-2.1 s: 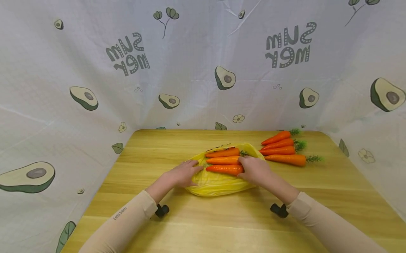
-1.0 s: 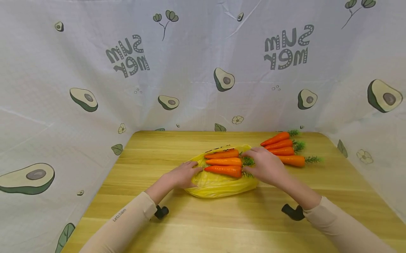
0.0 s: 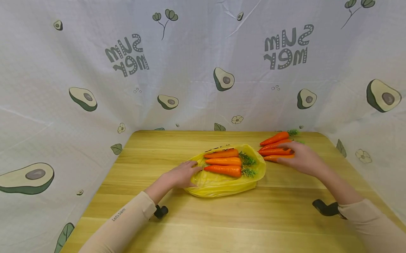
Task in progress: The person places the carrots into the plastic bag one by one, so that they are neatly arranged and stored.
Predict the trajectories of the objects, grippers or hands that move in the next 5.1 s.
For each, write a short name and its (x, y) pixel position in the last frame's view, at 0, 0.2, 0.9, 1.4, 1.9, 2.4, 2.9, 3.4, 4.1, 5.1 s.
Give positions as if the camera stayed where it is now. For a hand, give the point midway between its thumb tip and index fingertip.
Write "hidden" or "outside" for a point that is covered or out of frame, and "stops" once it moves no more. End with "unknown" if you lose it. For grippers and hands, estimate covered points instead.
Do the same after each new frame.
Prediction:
light orange carrot: (282, 159) (282, 159) (282, 159) (286, 159) (286, 159) (287, 161) (287, 159) (282, 153) (269, 151) (235, 161)
right hand: (283, 154) (287, 154) (298, 157) (300, 159) (302, 160) (304, 162) (304, 161) (300, 156) (286, 155) (255, 165)

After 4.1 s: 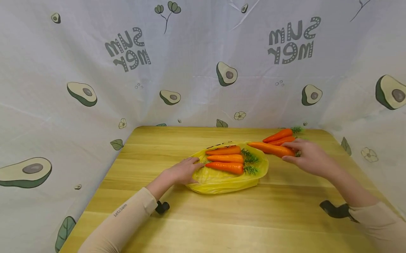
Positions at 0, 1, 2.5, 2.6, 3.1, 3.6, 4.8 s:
light orange carrot: (275, 150) (237, 159) (224, 176) stops
right hand: (290, 153) (257, 163) (241, 179) (242, 181) (241, 182) (241, 182) (245, 180)

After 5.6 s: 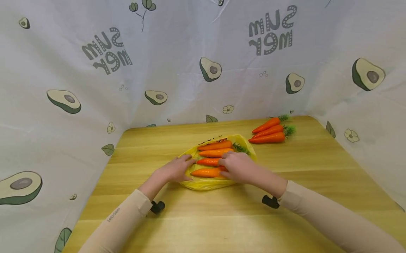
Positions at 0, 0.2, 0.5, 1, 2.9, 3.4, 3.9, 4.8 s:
right hand: (227, 171) (229, 173) (232, 172) (233, 171) (283, 137) unknown

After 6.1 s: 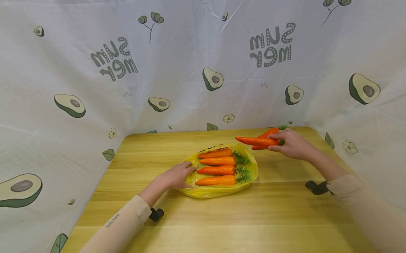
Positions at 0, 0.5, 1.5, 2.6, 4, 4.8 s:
red-orange carrot: (258, 142) (249, 144) (223, 152) (217, 153) stops
right hand: (276, 144) (266, 145) (241, 153) (233, 153) stops

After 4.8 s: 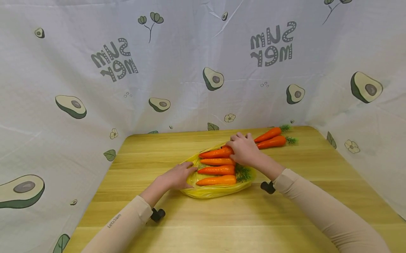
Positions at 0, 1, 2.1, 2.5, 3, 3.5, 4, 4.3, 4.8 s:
right hand: (235, 151) (247, 138) (276, 134) (276, 139) (282, 142) (286, 143) (288, 144) stops

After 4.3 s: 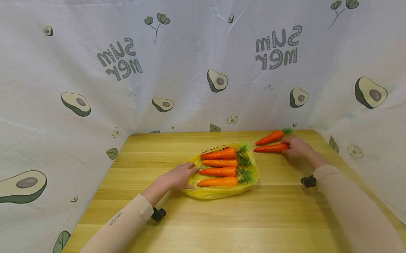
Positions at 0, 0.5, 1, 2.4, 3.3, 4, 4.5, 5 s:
red-orange carrot: (273, 148) (276, 148) (276, 145) (268, 138) (248, 145) (236, 151) (228, 155) (225, 161)
right hand: (291, 148) (293, 148) (293, 146) (285, 139) (266, 145) (253, 152) (245, 158) (242, 163)

